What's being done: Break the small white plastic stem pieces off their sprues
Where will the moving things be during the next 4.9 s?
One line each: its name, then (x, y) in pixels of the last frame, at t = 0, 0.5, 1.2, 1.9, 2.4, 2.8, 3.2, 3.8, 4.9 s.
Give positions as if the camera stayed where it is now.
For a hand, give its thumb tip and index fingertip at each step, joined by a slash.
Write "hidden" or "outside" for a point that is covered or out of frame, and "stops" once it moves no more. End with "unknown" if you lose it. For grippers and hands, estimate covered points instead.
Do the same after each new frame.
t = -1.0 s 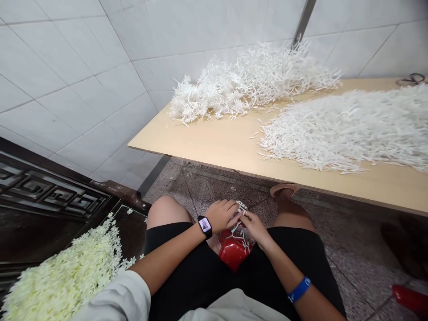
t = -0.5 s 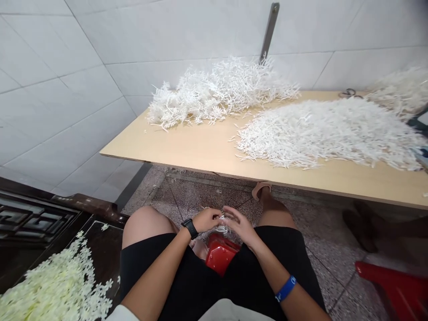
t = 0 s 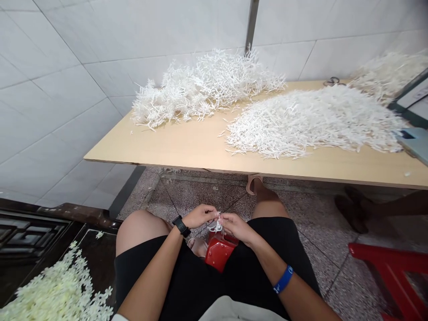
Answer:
white plastic sprue with stems: (216, 224) (213, 230) (220, 217) (219, 206) (224, 206) (225, 215) (223, 218) (229, 218) (228, 219)
small white plastic stem piece: hidden (190, 193) (217, 135) hidden hidden hidden hidden hidden hidden
left hand: (220, 214)/(213, 222) (201, 190)/(199, 204) (221, 141)/(224, 129) (215, 199)/(223, 204) (213, 198)/(216, 199) (224, 202)/(232, 209) (224, 202)/(231, 209) (215, 203)/(217, 198) (256, 136)/(252, 131)
right hand: (218, 219)/(220, 228) (216, 221)/(225, 232) (218, 210)/(216, 217) (221, 209)/(222, 209) (227, 205)/(228, 205) (222, 208)/(223, 209) (218, 211)/(220, 221) (226, 206)/(224, 215) (229, 207)/(225, 213)

